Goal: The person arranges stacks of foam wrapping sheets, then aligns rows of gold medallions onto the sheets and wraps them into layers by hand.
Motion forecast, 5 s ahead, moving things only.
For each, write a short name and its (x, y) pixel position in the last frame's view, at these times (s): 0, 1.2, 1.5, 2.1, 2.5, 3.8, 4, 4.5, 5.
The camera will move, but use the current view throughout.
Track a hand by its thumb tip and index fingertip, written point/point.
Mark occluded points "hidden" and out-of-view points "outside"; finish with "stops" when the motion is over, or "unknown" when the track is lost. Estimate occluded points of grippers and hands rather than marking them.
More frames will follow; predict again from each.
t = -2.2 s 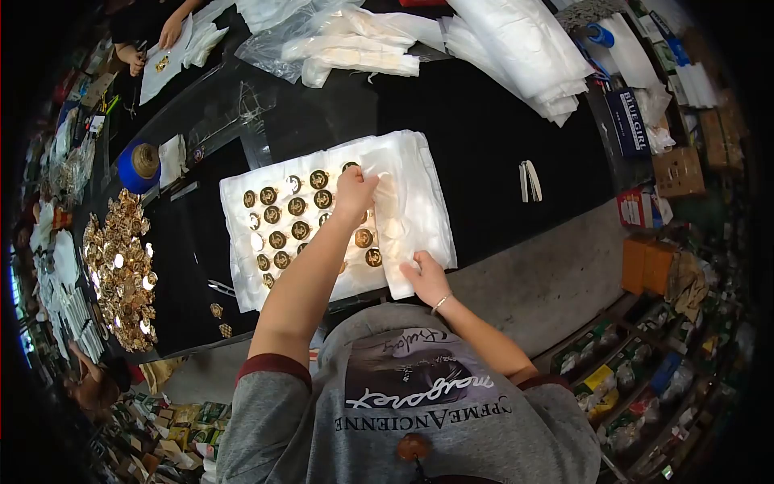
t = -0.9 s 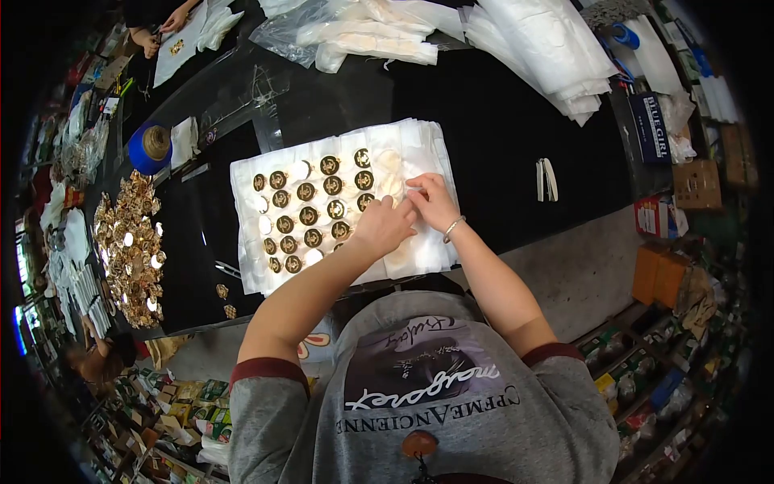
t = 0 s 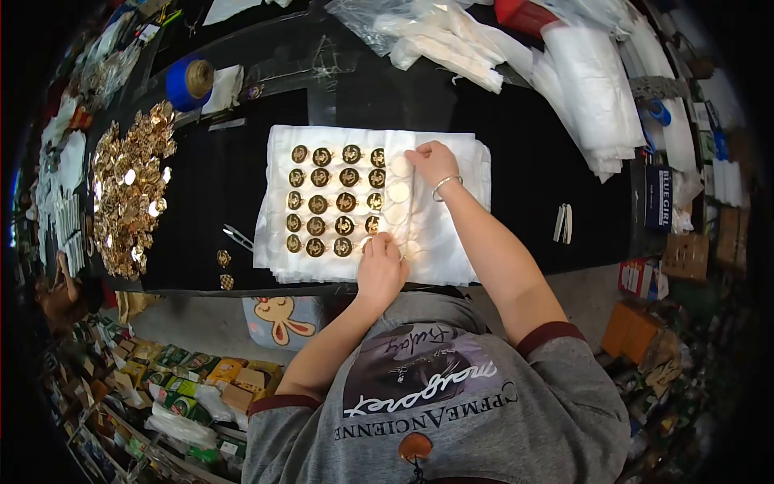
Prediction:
foam wrapping sheet with gold medallions: (400, 203) (344, 203) (326, 204) (331, 206) (335, 205) (308, 209) (310, 209) (308, 210) (296, 215)
left hand: (401, 260)/(396, 249) (347, 274)/(338, 264) (336, 271)/(323, 259) (338, 263)/(326, 251) (362, 265)/(353, 257) (313, 263)/(304, 256) (313, 263)/(302, 255) (352, 261)/(340, 250) (313, 256)/(298, 244)
right hand: (412, 153)/(421, 155) (348, 146)/(360, 155) (338, 149)/(351, 156) (351, 153)/(363, 151) (356, 152)/(364, 148) (316, 155)/(328, 158) (318, 151)/(329, 153) (307, 155)/(315, 156) (282, 150)/(284, 155)

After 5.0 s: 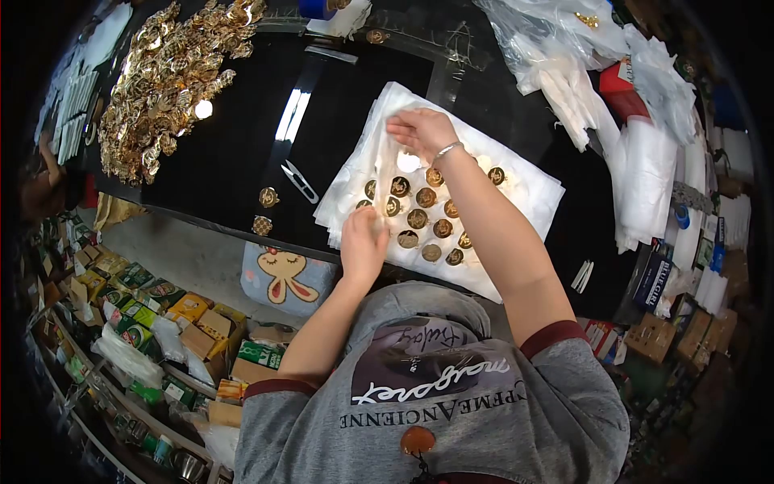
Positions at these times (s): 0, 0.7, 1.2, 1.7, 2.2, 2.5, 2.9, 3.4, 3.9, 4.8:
stack of white foam sheets with gold medallions: (438, 195) (444, 198) (446, 203) (445, 203) (450, 203) (455, 204) (445, 201) stops
foam wrapping sheet with gold medallions: (405, 189) (432, 196) (444, 201) (441, 201) (445, 202) stops
foam wrapping sheet with gold medallions: (567, 108) (567, 108) (567, 108) (567, 108) (567, 108) (567, 108) (567, 108) (552, 98) (557, 104) (577, 129)
left hand: (388, 232)/(374, 214) (367, 204)/(359, 194) (353, 184)/(348, 177) (350, 175)/(353, 158) (342, 172)/(338, 159) (372, 163)/(369, 145) (409, 129)/(405, 112) (462, 140)/(461, 133) (518, 136)/(516, 135) (641, 158)/(634, 152)
right hand: (406, 114)/(404, 119) (512, 257)/(518, 262) (519, 250)/(537, 236) (531, 243)/(538, 225) (541, 252)/(546, 236) (546, 243)/(556, 230) (531, 216)/(539, 207) (565, 145)/(575, 138) (571, 144)/(578, 140) (559, 167)/(571, 152)

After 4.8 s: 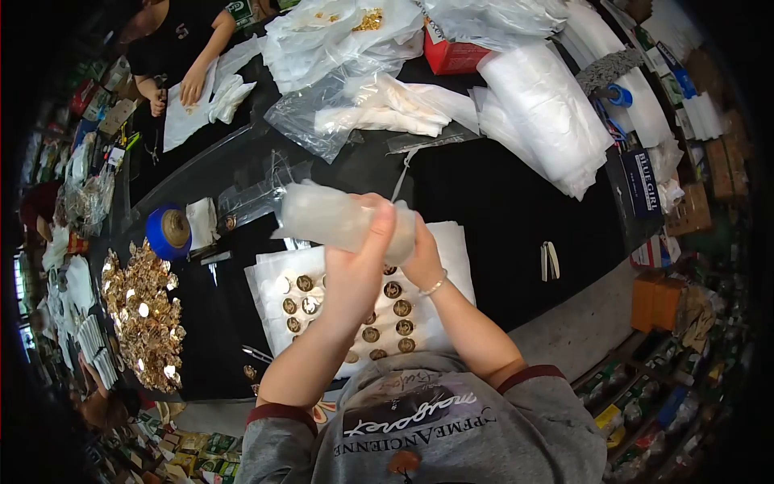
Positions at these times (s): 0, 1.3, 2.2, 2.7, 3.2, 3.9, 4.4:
foam wrapping sheet with gold medallions: (346, 221) (433, 298) (433, 302) (431, 301) (425, 293) (416, 301) (411, 302)
left hand: (393, 207)/(393, 198) (437, 270)/(413, 262) (420, 278)/(418, 261) (434, 319)/(436, 306) (433, 337)/(439, 328) (404, 354)/(398, 339) (404, 353)/(396, 344)
right hand: (390, 240)/(392, 214) (454, 331)/(458, 324) (474, 314)/(481, 304) (453, 292)/(452, 282) (443, 302)/(440, 291) (438, 298)/(439, 286) (420, 275)/(432, 260)

